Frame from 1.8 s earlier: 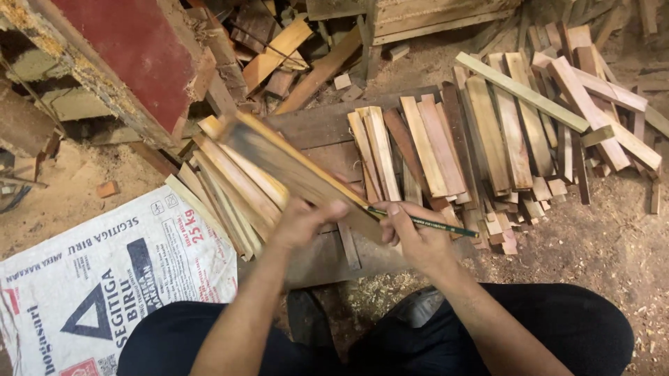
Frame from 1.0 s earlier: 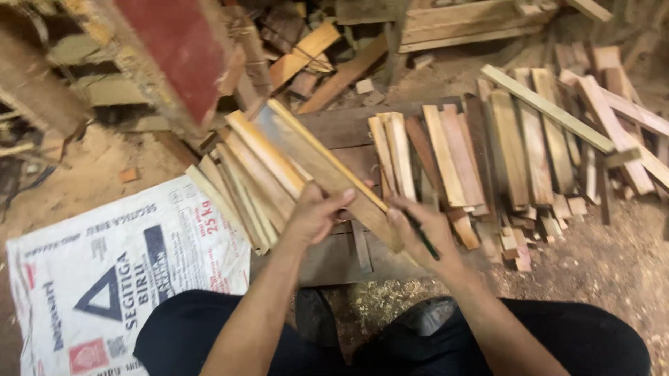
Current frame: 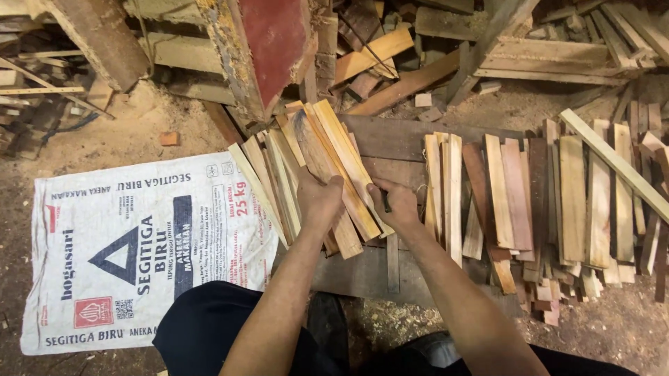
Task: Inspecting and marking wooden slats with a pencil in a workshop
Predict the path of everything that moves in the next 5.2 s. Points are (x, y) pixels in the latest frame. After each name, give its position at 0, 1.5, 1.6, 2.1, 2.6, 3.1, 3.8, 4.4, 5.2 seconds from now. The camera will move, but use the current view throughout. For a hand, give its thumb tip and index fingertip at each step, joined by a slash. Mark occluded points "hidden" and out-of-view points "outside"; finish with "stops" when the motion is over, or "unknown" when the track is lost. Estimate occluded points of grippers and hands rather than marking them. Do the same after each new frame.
green pencil: (385, 201) (444, 244) (438, 248) (481, 236) (463, 248) (524, 260) (471, 291) (454, 291) (465, 293)
dark-stained template slat with end block: (325, 180) (433, 180) (426, 188) (465, 181) (445, 191) (488, 176) (454, 200) (418, 219) (409, 217)
pale pinkish wooden slat: (456, 193) (456, 193) (456, 193) (456, 193) (492, 183) (460, 232) (437, 220) (465, 240) (464, 238)
left hand: (339, 180)/(320, 172) (420, 220)/(415, 213) (418, 221)/(414, 213) (415, 222)/(410, 214) (418, 227)/(413, 220) (432, 217)/(431, 211) (426, 226)/(422, 222) (447, 260)/(454, 230) (439, 251)/(438, 212)
right hand: (371, 189)/(371, 183) (439, 231)/(457, 218) (438, 235)/(455, 221) (479, 232)/(494, 225) (457, 243)/(468, 227) (455, 255)/(468, 247) (449, 266)/(477, 244) (439, 280)/(462, 254) (445, 274)/(468, 241)

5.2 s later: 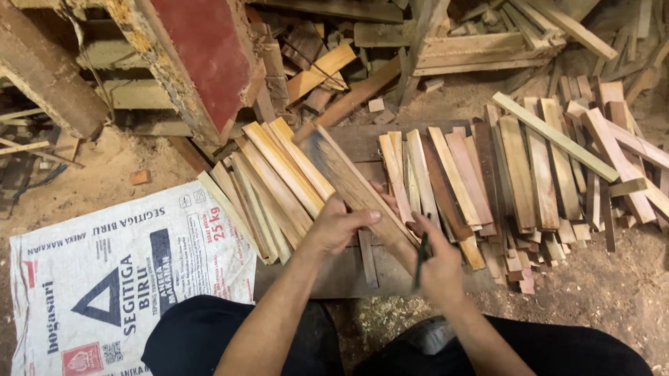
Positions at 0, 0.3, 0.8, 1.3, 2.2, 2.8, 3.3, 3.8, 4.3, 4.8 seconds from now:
green pencil: (420, 259) (440, 262) (411, 251) (410, 255) (446, 205) (451, 195) (467, 244) (466, 254) (466, 246) (405, 249)
dark-stained template slat with end block: (358, 196) (357, 186) (345, 180) (350, 181) (398, 228) (396, 216) (335, 177) (324, 175) (333, 179) (339, 186)
pale pinkish wooden slat: (366, 186) (366, 172) (353, 170) (358, 168) (408, 218) (407, 206) (347, 168) (335, 166) (346, 164) (352, 182)
left hand: (381, 219)/(380, 187) (390, 222)/(386, 198) (382, 207)/(372, 178) (380, 212)/(376, 177) (416, 267)/(413, 254) (410, 259)/(409, 244) (368, 202)/(362, 171) (350, 191)/(344, 165) (370, 206)/(366, 172) (368, 196)/(354, 183)
right hand: (399, 244)/(417, 212) (404, 232)/(405, 226) (392, 235)/(407, 213) (396, 245)/(410, 220) (422, 164)/(392, 162) (413, 150)/(387, 159) (437, 216)/(419, 227) (430, 227)/(413, 236) (425, 215)/(406, 225) (371, 226)/(372, 219)

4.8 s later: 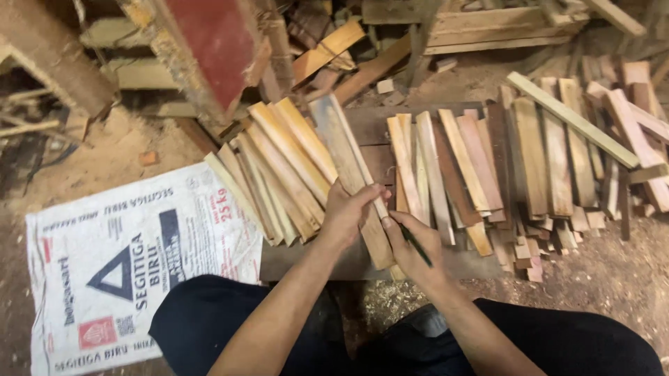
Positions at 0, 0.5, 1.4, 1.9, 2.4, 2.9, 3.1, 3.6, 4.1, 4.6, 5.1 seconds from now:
green pencil: (416, 245) (377, 180) (427, 223) (428, 225) (393, 235) (484, 208) (481, 226) (413, 247) (413, 246) (415, 249) (467, 212)
dark-stained template slat with end block: (350, 180) (296, 178) (411, 167) (415, 172) (376, 185) (444, 133) (423, 149) (368, 179) (363, 180) (352, 174) (402, 219)
pale pinkish wooden slat: (364, 175) (324, 152) stops
golden yellow wooden slat: hidden hidden (410, 189) (410, 189) (410, 170) (409, 173) (377, 189) (372, 170) (370, 168) (360, 163) (419, 220)
left hand: (379, 190)/(365, 177) (295, 163)/(299, 176) (379, 195)/(376, 185) (377, 195)/(375, 188) (379, 200)/(379, 194) (384, 196)/(374, 188) (380, 193)/(378, 186) (401, 221)/(405, 191) (402, 222)/(406, 192) (391, 205)/(388, 177) (421, 263)/(421, 252)
right hand: (382, 221)/(383, 214) (353, 172)/(352, 168) (419, 213)/(435, 204) (425, 217)/(440, 200) (410, 226)/(411, 216) (436, 210)/(445, 197) (423, 234)/(434, 205) (399, 237)/(414, 204) (398, 240)/(410, 208) (397, 231)/(410, 210) (436, 171)/(406, 166)

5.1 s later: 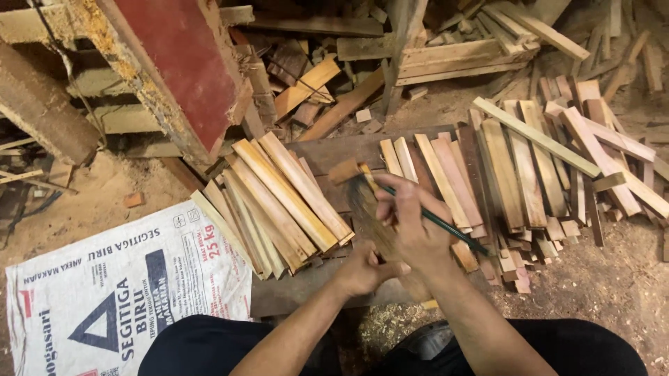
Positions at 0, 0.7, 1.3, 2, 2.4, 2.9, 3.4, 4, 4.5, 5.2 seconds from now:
green pencil: (435, 218) (428, 213) (459, 257) (451, 252) (466, 252) (442, 229) (409, 266) (377, 216) (330, 197) (425, 246)
dark-stained template slat with end block: (382, 230) (381, 238) (318, 189) (306, 183) (382, 234) (379, 230) (338, 204) (273, 203) (274, 195) (368, 205)
golden yellow wooden slat: (395, 230) (394, 236) (328, 179) (320, 175) (397, 235) (395, 231) (355, 209) (326, 188) (295, 171) (299, 172)
left hand: (403, 272)/(403, 260) (412, 270)/(405, 265) (350, 212)/(347, 185) (334, 199)/(331, 178) (403, 273)/(402, 255) (397, 269)/(395, 255) (368, 217)/(358, 201) (291, 193)/(280, 198) (274, 182)/(278, 189) (369, 210)/(367, 204)
right hand: (403, 182)/(376, 180) (386, 175)/(365, 183) (412, 223)/(397, 232) (407, 234)/(395, 237) (438, 204)/(406, 196) (406, 191)/(385, 227) (377, 241)/(375, 240) (348, 205)/(347, 200) (313, 189)/(315, 180) (427, 227)/(429, 221)

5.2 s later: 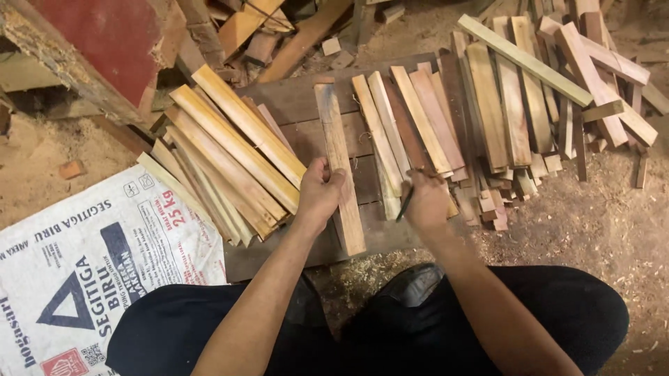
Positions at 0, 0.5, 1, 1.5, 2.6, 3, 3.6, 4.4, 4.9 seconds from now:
green pencil: (405, 204) (375, 212) (406, 167) (433, 216) (402, 211) (379, 229) (375, 243) (436, 220) (463, 223)
dark-stained template slat with end block: (340, 167) (339, 169) (339, 177) (349, 172) (369, 145) (333, 184) (325, 186) (327, 188) (298, 177)
pale greenish wooden slat: (387, 178) (387, 178) (383, 151) (275, 250) (261, 237) hidden hidden hidden hidden
thin peach wooden slat: (377, 134) (362, 140) (346, 150) stops
left hand: (341, 173)/(339, 165) (341, 173)/(337, 165) (350, 180)/(325, 146) (350, 170)/(357, 170) (371, 193)/(367, 172) (384, 214)/(379, 192) (374, 217)/(370, 188) (372, 226)/(371, 204) (331, 194)/(336, 163)
right hand: (407, 183)/(409, 177) (366, 201)/(380, 194) (393, 184)/(392, 183) (385, 203)/(381, 219) (376, 204)/(404, 171) (363, 217)/(369, 195) (359, 222)/(370, 190) (383, 192)/(364, 195) (419, 203)/(402, 207)

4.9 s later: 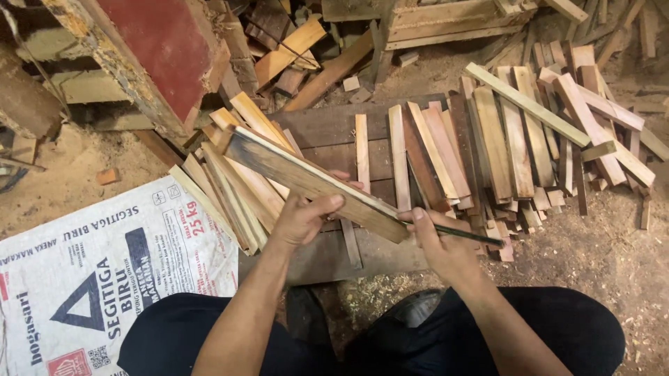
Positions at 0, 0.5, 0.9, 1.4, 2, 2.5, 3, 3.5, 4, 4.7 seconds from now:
green pencil: (458, 232) (472, 233) (416, 214) (462, 221) (466, 230) (387, 251) (423, 210) (383, 226) (323, 220) (309, 201)
dark-stained template slat with end block: (314, 186) (290, 183) (344, 207) (296, 181) (325, 192) (342, 180) (392, 180) (365, 189) (357, 189) (357, 189)
pale greenish wooden slat: (322, 174) (302, 173) (355, 195) (305, 172) (336, 182) (328, 183) (352, 211) (344, 206) (294, 190) (252, 148)
left hand: (342, 201)/(346, 176) (312, 191)/(314, 165) (383, 258)/(384, 229) (314, 187)/(316, 166) (343, 201)/(348, 178) (357, 207)/(358, 194) (340, 189)/(343, 191) (340, 209)/(336, 191) (289, 185)/(278, 172) (282, 177)/(267, 166)
right hand: (419, 213)/(404, 218) (430, 207)/(410, 217) (368, 181)/(348, 180) (417, 202)/(402, 213) (433, 191)/(414, 186) (368, 237)/(381, 214) (391, 204)/(401, 205) (383, 230)/(390, 214) (294, 227)/(312, 192) (301, 195)/(298, 174)

